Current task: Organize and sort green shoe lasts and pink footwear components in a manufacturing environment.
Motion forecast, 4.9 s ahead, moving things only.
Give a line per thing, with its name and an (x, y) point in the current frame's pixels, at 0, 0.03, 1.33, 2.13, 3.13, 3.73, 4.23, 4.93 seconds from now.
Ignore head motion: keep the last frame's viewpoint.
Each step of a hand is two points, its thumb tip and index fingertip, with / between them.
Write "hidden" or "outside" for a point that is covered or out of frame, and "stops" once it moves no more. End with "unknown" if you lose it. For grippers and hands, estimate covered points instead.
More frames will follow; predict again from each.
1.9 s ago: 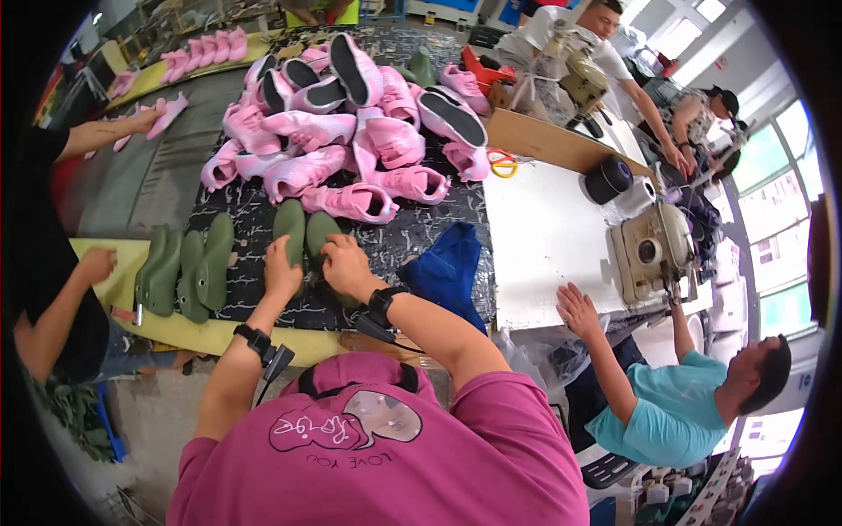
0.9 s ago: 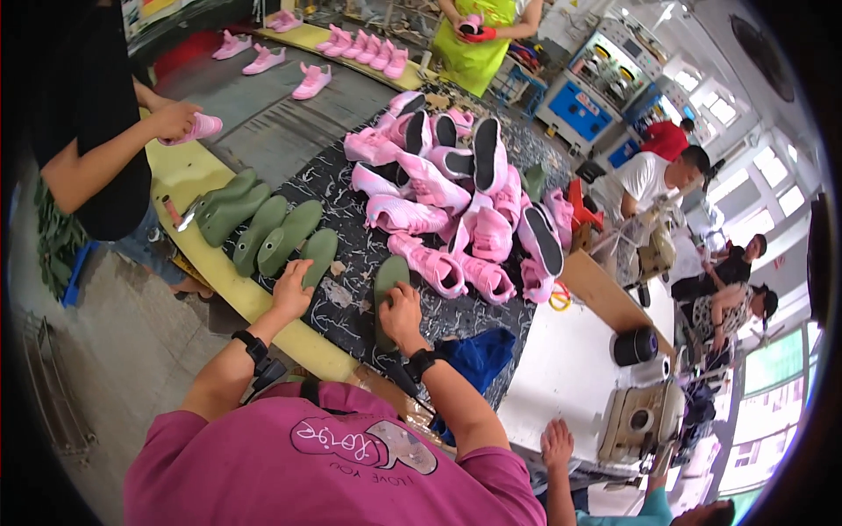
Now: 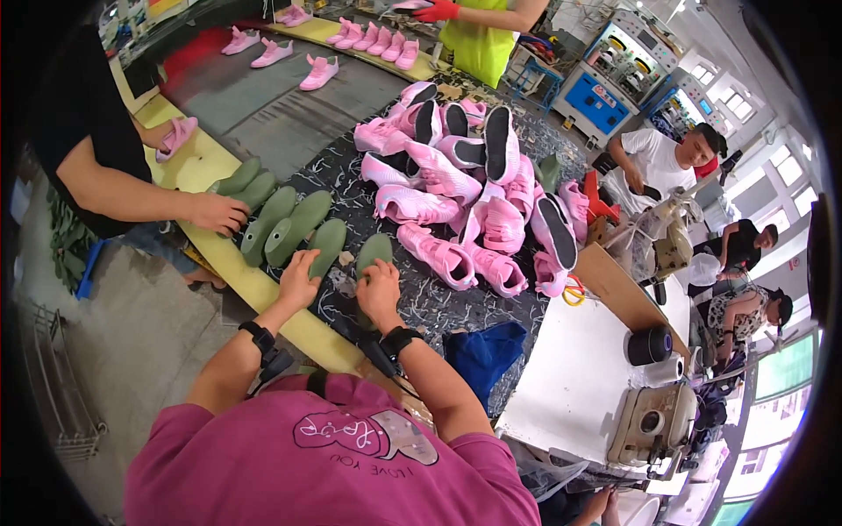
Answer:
pink sneaker: (416, 206) (416, 206) (416, 206) (375, 224) (280, 152) stops
pink sneaker: (437, 255) (437, 255) (437, 255) (437, 255) (437, 255) (434, 254) (447, 265) (543, 106)
right hand: (363, 280)/(364, 273) (363, 280)/(364, 273) (384, 266)/(400, 253) (418, 178)/(406, 192) (438, 216)/(435, 217) (450, 267)/(468, 246) (466, 287)/(475, 290) (521, 128)/(506, 127)

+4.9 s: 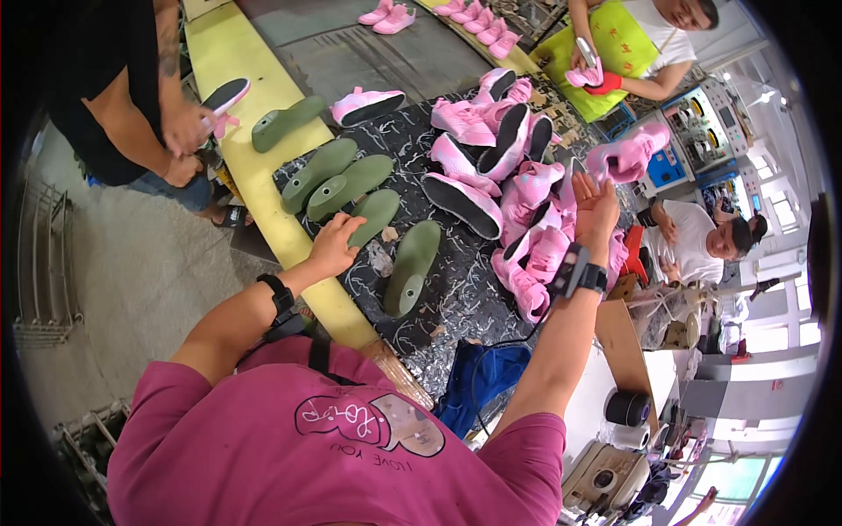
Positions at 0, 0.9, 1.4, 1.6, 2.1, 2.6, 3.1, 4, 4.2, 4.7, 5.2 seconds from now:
pink sneaker: (367, 107) (367, 107) (367, 107) (367, 107) (365, 77) (315, 103) (287, 133) (276, 147) stops
pink sneaker: (628, 154) (599, 153) (585, 153) stops
pink sneaker: (462, 205) (449, 199) (433, 191) (422, 186) (408, 173) (345, 128) (309, 136) (313, 143) stops
pink sneaker: (460, 163) (460, 163) (460, 163) (460, 163) (460, 163) (460, 163) (460, 163) (462, 181) (449, 209) (370, 227) (374, 198)
pink sneaker: (507, 142) (507, 142) (507, 142) (507, 142) (507, 142) (507, 142) (507, 142) (507, 142) (507, 142) (507, 142) (461, 155)
left hand: (354, 249)/(361, 220) (355, 250)/(363, 222) (368, 234)/(371, 212) (368, 149)/(368, 133) (358, 105)/(348, 93) (299, 142)/(304, 109) (276, 151)/(282, 138) (323, 247)/(333, 229) (357, 245)/(369, 217) (339, 250)/(330, 204) (343, 236)/(351, 206)
right hand: (611, 176)/(594, 167) (460, 236)/(474, 222) (444, 231)/(456, 209) (437, 234)/(449, 213) (423, 237)/(429, 214) (337, 155)/(347, 150) (312, 182)/(314, 150) (481, 206)/(489, 207) (497, 207)/(497, 216) (416, 190)/(411, 198) (447, 185)/(466, 164)

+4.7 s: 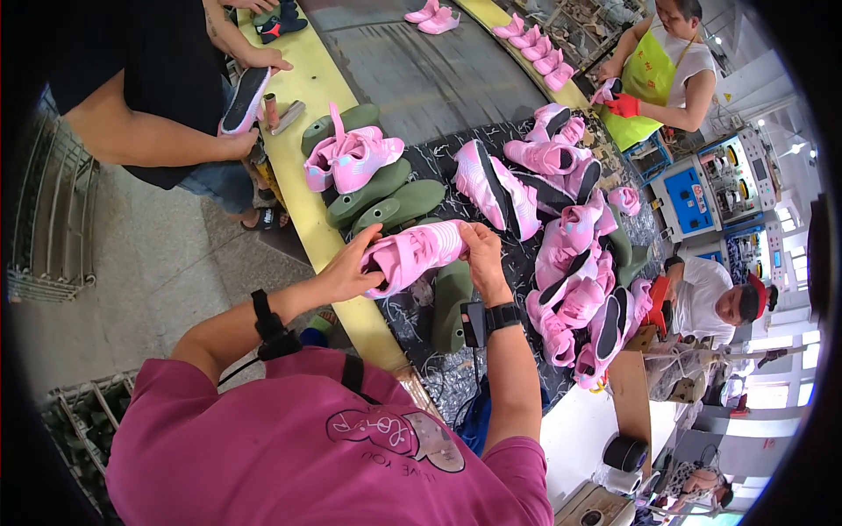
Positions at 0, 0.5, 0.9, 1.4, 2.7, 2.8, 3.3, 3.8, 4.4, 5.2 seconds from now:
pink sneaker: (414, 255) (425, 228) (428, 229) (431, 234) (422, 230) stops
pink sneaker: (513, 197) (509, 189) (500, 184) (525, 268) (435, 281) (427, 283) (423, 289) stops
pink sneaker: (478, 181) (478, 181) (478, 181) (478, 181) (478, 181) (478, 181) (508, 191) (542, 215) (468, 281) (455, 288)
left hand: (382, 276)/(378, 227) (388, 262)/(401, 234) (396, 271)/(410, 241) (411, 287)/(431, 258) (403, 302)/(400, 293) (398, 306)/(395, 299) (391, 314)/(388, 299) (389, 338)/(395, 322) (452, 324)/(455, 285) (429, 325)/(444, 288)
right hand: (465, 224)/(459, 230) (492, 219)/(514, 200) (505, 209)/(520, 205) (574, 271)/(574, 266) (506, 307)/(502, 305) (511, 293)/(509, 288) (508, 221)/(527, 212) (524, 265)/(546, 261) (442, 349)/(459, 340) (454, 339)/(467, 317)

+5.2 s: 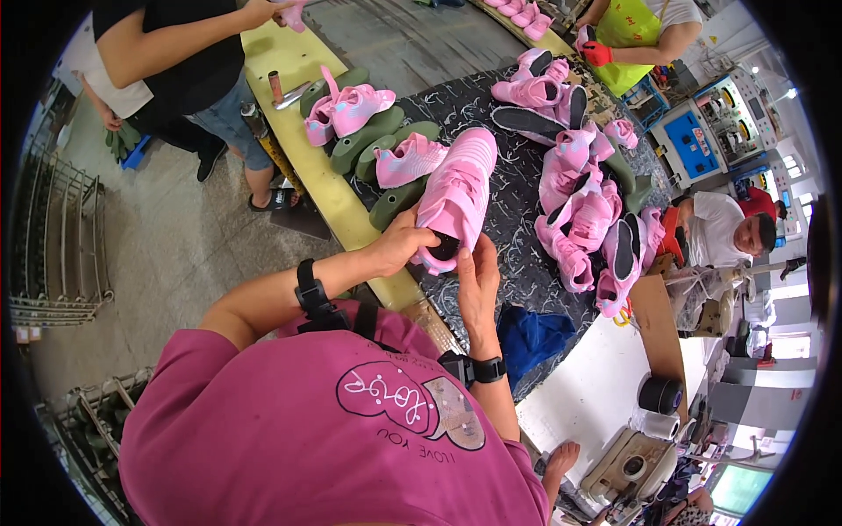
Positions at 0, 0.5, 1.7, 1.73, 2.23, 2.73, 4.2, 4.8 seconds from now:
pink sneaker: (455, 197) (460, 175) (468, 128) stops
pink sneaker: (574, 149) (574, 149) (582, 149) (581, 148) (580, 157) (496, 183) stops
pink sneaker: (591, 221) (591, 221) (591, 221) (591, 221) (591, 221) (591, 221) (612, 131) (609, 118)
left hand: (436, 240)/(447, 207) (406, 243)/(406, 210) (390, 254)/(393, 240) (389, 254)/(393, 240) (394, 255)/(397, 243) (392, 258)/(396, 251) (382, 261)/(384, 258) (382, 256)/(383, 255)
right hand: (462, 250)/(473, 233) (467, 185)/(467, 184) (563, 152)/(586, 153) (566, 153)/(587, 156) (575, 187)/(579, 189) (505, 211)/(506, 210) (626, 168)/(626, 172) (561, 294)/(573, 279)

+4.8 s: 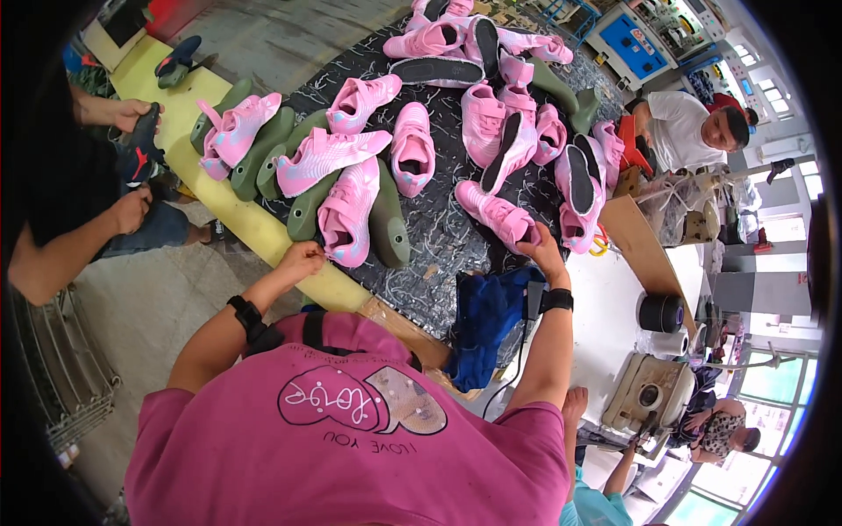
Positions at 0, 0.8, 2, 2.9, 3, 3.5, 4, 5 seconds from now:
pink sneaker: (499, 216) (570, 118) (551, 90) (551, 90) (551, 90) (551, 90) (551, 90) hidden
pink sneaker: (578, 179) (578, 179) (568, 185) (566, 75) (578, 66) (578, 66) hidden hidden
pink sneaker: (576, 229) (576, 229) (576, 229) (576, 229) (576, 229) (582, 212) (549, 216) (557, 255)
left hand: (322, 262)/(323, 260) (329, 264)/(326, 261) (326, 259)/(325, 256) (323, 264)/(323, 262) (321, 262)/(320, 261) (315, 266)/(315, 261) (324, 274)/(324, 269) (459, 347)/(473, 334)
right hand: (522, 243)/(532, 222) (575, 151)/(562, 145) (611, 206)/(599, 209) (506, 171)/(502, 168) (512, 197)/(512, 193) (567, 234)/(579, 241) (523, 253)/(544, 229) (548, 312)/(564, 321)

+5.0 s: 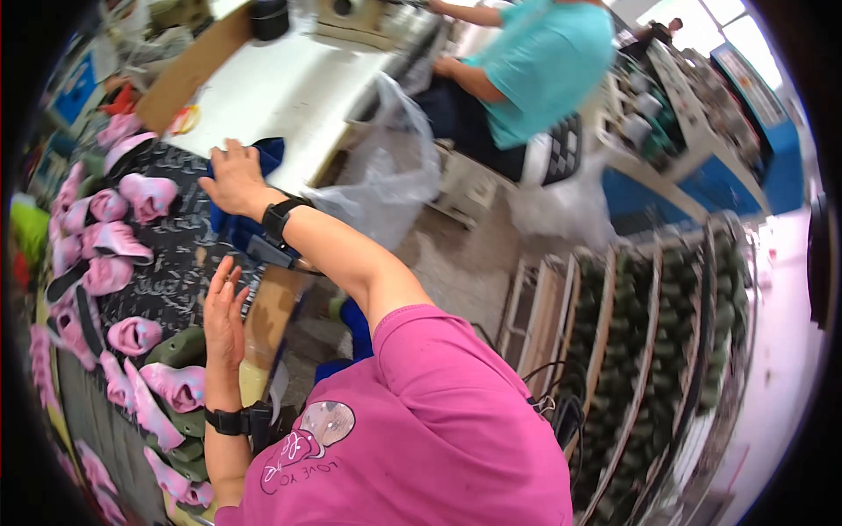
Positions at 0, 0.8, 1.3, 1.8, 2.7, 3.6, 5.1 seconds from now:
green shoe last: hidden (723, 407) (700, 398) (703, 404) (665, 463) (589, 421) (248, 214)
green shoe last: hidden (718, 366) (718, 366) (718, 366) (718, 366) (709, 377) (219, 312)
left hand: (225, 282)/(229, 260) (454, 344)/(453, 343) (511, 332)/(505, 335) (571, 328)/(567, 327) (705, 344)/(703, 342) (720, 384)/(717, 379) (222, 335)/(232, 314)
right hand: (207, 177)/(217, 154) (671, 343)/(671, 321) (702, 399)/(707, 401) (706, 402)/(701, 404) (661, 464)/(670, 452) (573, 432)/(592, 415) (251, 201)/(246, 179)

